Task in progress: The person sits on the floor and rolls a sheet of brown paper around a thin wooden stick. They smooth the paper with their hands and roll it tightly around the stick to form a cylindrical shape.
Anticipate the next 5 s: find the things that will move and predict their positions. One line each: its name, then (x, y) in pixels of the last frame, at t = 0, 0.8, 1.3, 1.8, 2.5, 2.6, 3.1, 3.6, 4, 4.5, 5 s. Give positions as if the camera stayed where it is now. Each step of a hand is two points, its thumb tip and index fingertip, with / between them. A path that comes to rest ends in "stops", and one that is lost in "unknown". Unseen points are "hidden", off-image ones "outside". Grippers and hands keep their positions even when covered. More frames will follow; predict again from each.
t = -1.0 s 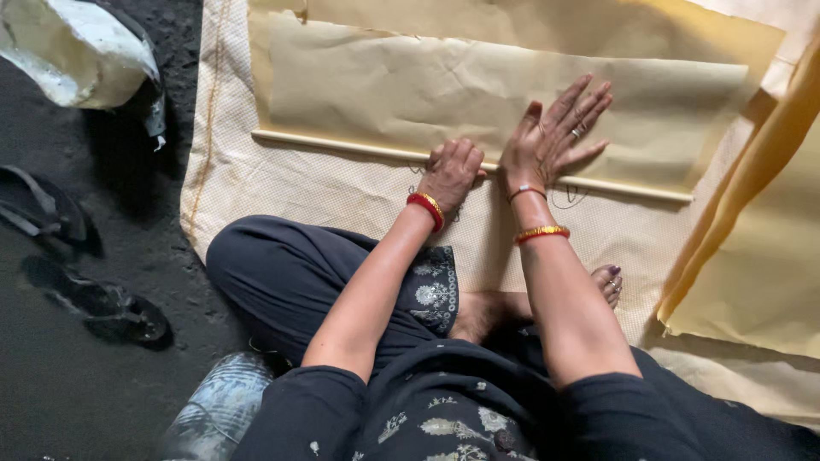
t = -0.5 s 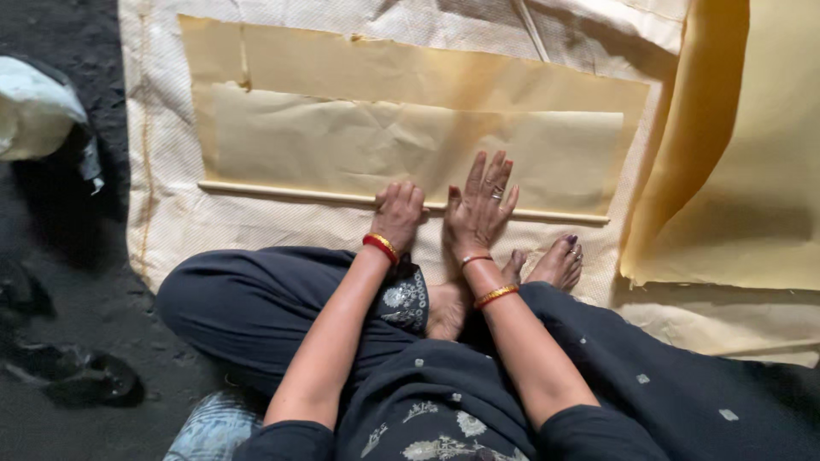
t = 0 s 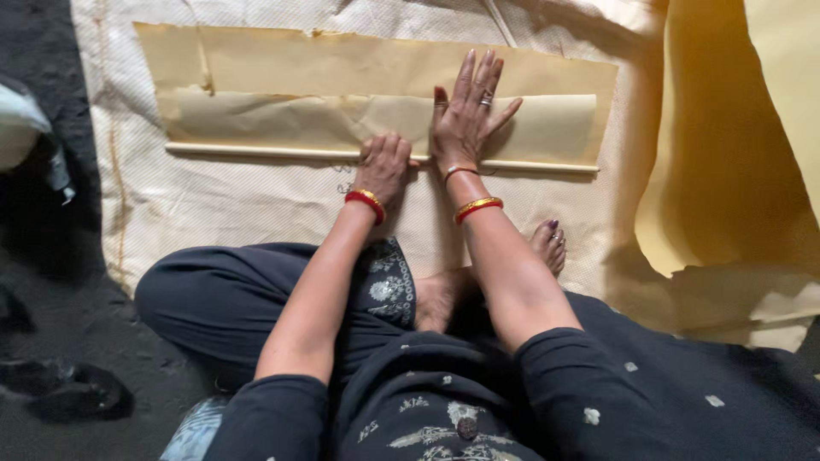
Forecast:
brown paper sheet rolled on a thin stick: (382, 118) (399, 147) (410, 152) (414, 158) (409, 145) (409, 136) (407, 97) (397, 86) (359, 164) (352, 116) (419, 190)
thin torn paper strip: (205, 69) (205, 69) (226, 127) outside (0, 293) stops
left hand: (416, 159)/(406, 147) (377, 168)/(371, 151) (268, 153)/(227, 149) (56, 171)/outside (376, 88)/(329, 55) (387, 99)/(349, 60) (394, 46)/(367, 7) (379, 84)/(380, 72) (348, 169)/(337, 156) (350, 116)/(337, 109) (318, 154)/(268, 124)
right hand: (437, 85)/(474, 52) (423, 104)/(464, 67) (402, 138)/(438, 99) (401, 145)/(434, 106) (386, 118)/(424, 74) (388, 83)/(426, 40) (390, 46)/(427, 5) (389, 22)/outside (528, 132)/(570, 109) (523, 18)/outside (430, 128)/(472, 95)

